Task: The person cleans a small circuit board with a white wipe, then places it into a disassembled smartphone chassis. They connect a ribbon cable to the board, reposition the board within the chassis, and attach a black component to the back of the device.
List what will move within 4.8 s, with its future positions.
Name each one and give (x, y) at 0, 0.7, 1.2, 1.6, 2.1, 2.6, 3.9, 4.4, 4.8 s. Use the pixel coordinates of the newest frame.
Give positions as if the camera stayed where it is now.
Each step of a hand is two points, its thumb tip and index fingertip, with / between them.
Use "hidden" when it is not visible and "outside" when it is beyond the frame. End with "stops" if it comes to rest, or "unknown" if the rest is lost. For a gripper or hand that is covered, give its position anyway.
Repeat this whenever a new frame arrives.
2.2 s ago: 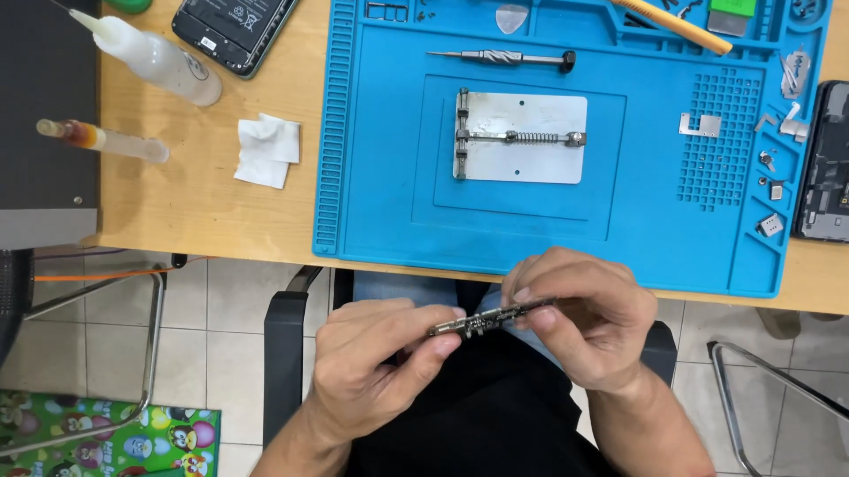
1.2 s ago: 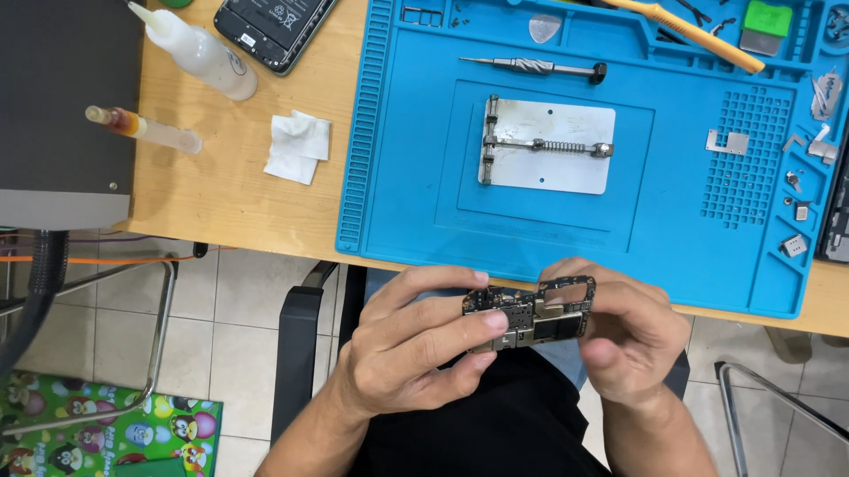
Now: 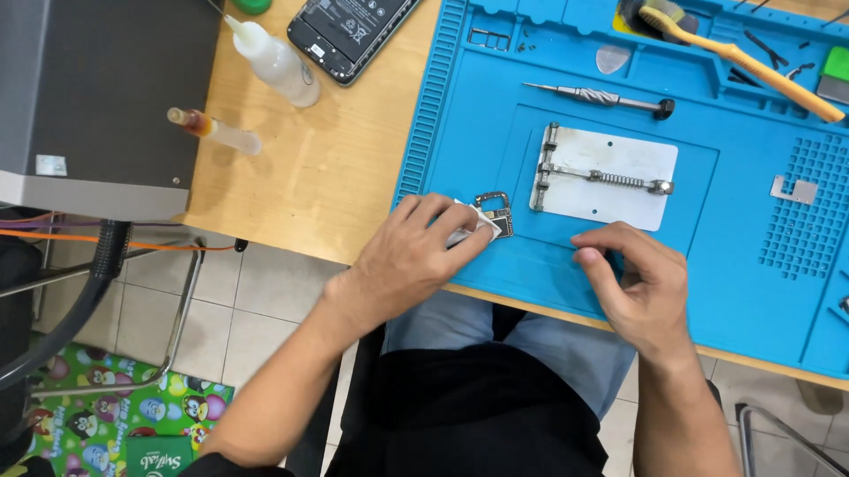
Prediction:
white wipe: (471, 225) (496, 221) (498, 224) (497, 212) (480, 188) (479, 217) (474, 223) (485, 221) (484, 224)
left hand: (475, 229)/(489, 230) (486, 215)/(480, 229) (491, 229)/(492, 238) (493, 219)/(494, 227) (473, 174)/(476, 189) (479, 230)/(486, 231) (475, 243)/(489, 227) (484, 234)/(503, 223) (491, 243)/(509, 226)
right hand: (581, 244)/(572, 243) (519, 242)/(518, 198) (517, 237)/(519, 201) (518, 238)/(526, 212) (512, 240)/(515, 200) stops

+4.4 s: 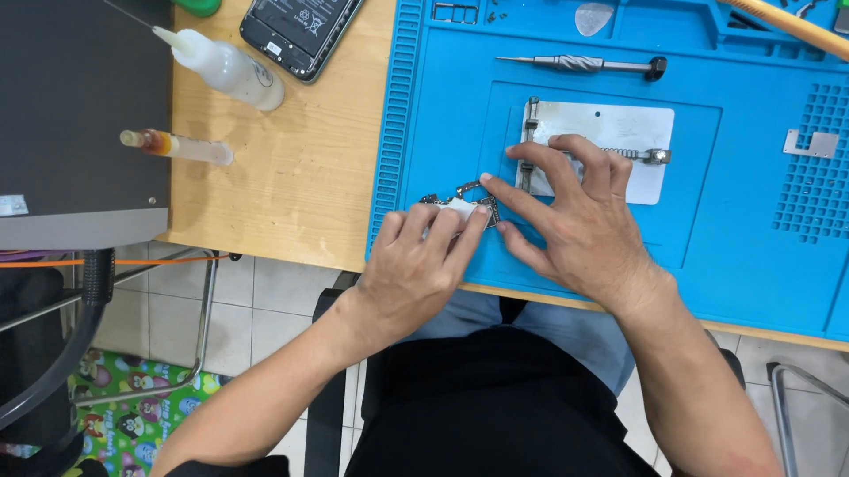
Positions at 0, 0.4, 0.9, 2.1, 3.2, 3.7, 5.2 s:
white wipe: (459, 208) (459, 210) (391, 165) (340, 171) stops
smartphone chassis with battery: (302, 21) (302, 21) (302, 21) outside outside (628, 165) (637, 188)
metal circuit board holder: (596, 151) (596, 151) (596, 151) (595, 154) outside outside outside
left hand: (461, 221)/(479, 208) (469, 230)/(485, 210) (457, 248)/(433, 183) outside outside (562, 190)/(537, 85) (518, 200)/(516, 191)
right hand: (496, 221)/(487, 180) (498, 219)/(486, 179) (509, 216)/(502, 170) (590, 211)/(605, 124) (520, 5)/outside (666, 200)/(670, 125) (677, 194)/(680, 150)

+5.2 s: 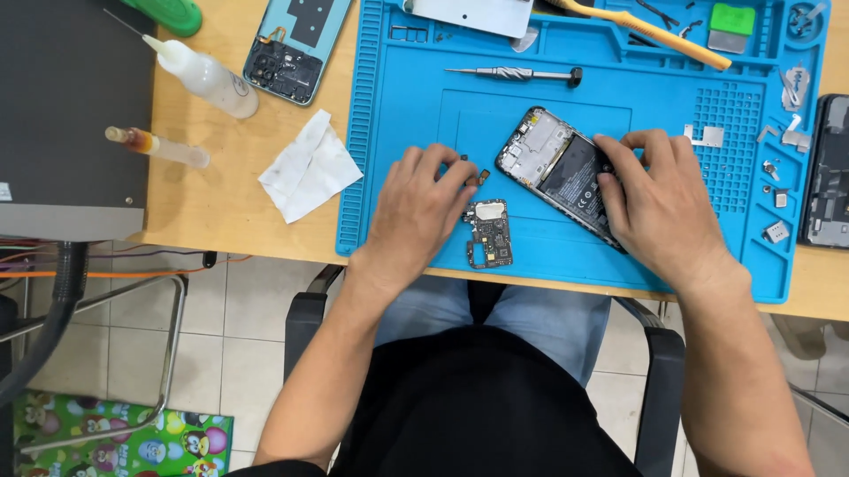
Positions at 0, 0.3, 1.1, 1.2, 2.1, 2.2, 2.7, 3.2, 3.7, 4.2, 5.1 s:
small circuit board: (490, 235) (485, 236) (547, 386) (546, 405) (516, 402) (518, 407) (537, 468) outside (571, 388) (599, 366) (627, 397)
small dark camera module: hidden (436, 201) (462, 409) (459, 418) (485, 398) (486, 405) (499, 459) (498, 476) hidden hidden hidden
tiny black camera module with silver connector: (463, 158) (463, 158) (463, 158) (463, 158) (463, 158) (463, 158) (463, 158) (463, 158) (463, 158) (461, 164) (608, 415)
left hand: (472, 186)/(469, 177) (432, 202)/(443, 199) (465, 413)/(461, 406) (463, 419)/(449, 418) (485, 403)/(489, 389) (488, 410)/(489, 396) (497, 462)/(503, 444) (495, 471)/(498, 467) (447, 236)/(453, 208) (454, 162)/(452, 165) (597, 406)/(613, 410)
right hand: (603, 174)/(601, 137) (493, 253)/(491, 198) (554, 394)/(574, 377) (553, 414)/(575, 398) (495, 404)/(490, 378) (492, 408)/(490, 386) (503, 459)/(505, 437) outside/(504, 457) (547, 391)/(558, 376) (580, 370)/(600, 347) (603, 399)/(604, 384)

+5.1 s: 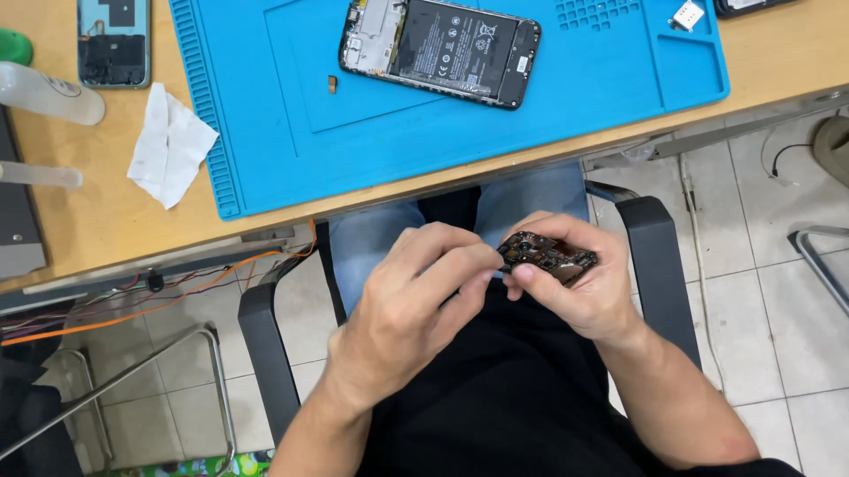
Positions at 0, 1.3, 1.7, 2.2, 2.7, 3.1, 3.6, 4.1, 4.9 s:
small circuit board: (547, 257) (578, 314) (579, 323) (580, 329) (566, 248) (544, 251) (544, 257) (546, 261) (475, 292)
tiny black camera module with silver connector: (499, 273) (531, 312) (532, 316) (533, 321) hidden hidden hidden hidden hidden
tiny copper-colored flex component: (333, 83) (333, 83) (333, 83) (333, 83) (333, 83) (397, 156) (527, 251) (529, 259) hidden
left hand: (483, 266)/(494, 262) (521, 315)/(523, 301) (521, 315)/(529, 297) (517, 317)/(524, 305) (313, 87)/(318, 64) (399, 148)/(396, 144) (526, 253)/(528, 242) (527, 264)/(529, 252) (469, 315)/(454, 259)
right hand: (514, 267)/(515, 251) (526, 324)/(533, 301) (525, 331)/(537, 304) (521, 331)/(535, 309) (546, 254)/(558, 243) (528, 256)/(533, 248) (520, 261)/(517, 253) (518, 267)/(518, 262) (481, 289)/(486, 280)

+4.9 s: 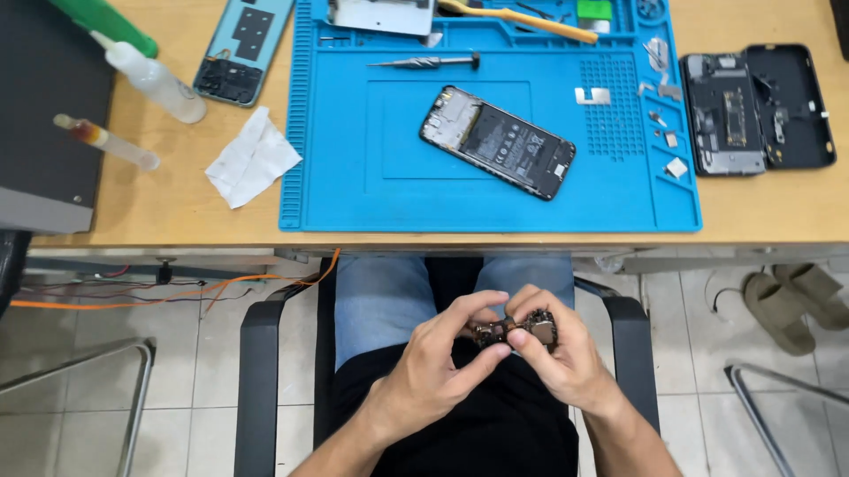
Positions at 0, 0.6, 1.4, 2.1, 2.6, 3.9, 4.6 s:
small circuit board: (512, 331) (397, 209) (428, 154) (433, 154) stops
smartphone chassis with battery: (497, 142) (497, 142) (482, 159) (484, 157) stops
left hand: (507, 349)/(504, 297) (401, 244)/(390, 165) (429, 186)/(424, 112) (432, 190)/(435, 111) (436, 188)/(437, 111) (386, 185)/(410, 144) (419, 166)/(435, 139)
right hand: (516, 330)/(517, 326) (447, 189)/(448, 89) (491, 182)/(487, 108) (489, 177)/(484, 115) (489, 176)/(485, 120) (454, 191)/(439, 152) (463, 175)/(460, 144)

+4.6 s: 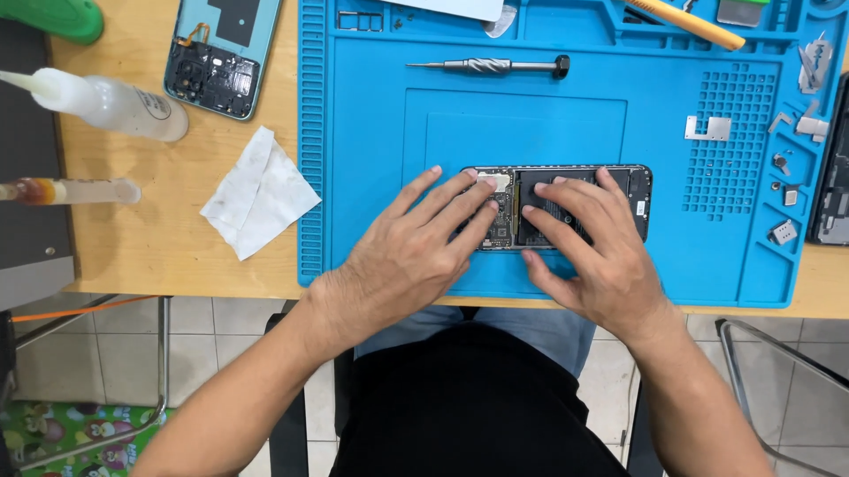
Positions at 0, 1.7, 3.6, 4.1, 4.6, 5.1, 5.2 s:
small circuit board: (495, 209) (488, 208) (488, 208) (488, 208) (513, 222) (507, 353) (490, 325)
smartphone chassis with battery: (554, 208) (554, 208) (554, 208) (554, 208) (581, 225) (515, 363) (489, 334)
white desk drawer: hidden (808, 369) (808, 369) (785, 342) hidden hidden hidden
left hand: (472, 236)/(495, 203) (505, 263)/(510, 218) (502, 258)/(516, 211) (506, 255)/(500, 179) (520, 260)/(561, 177) (491, 370)/(490, 307) (444, 378)/(440, 288)
right hand: (524, 246)/(527, 212) outside unknown

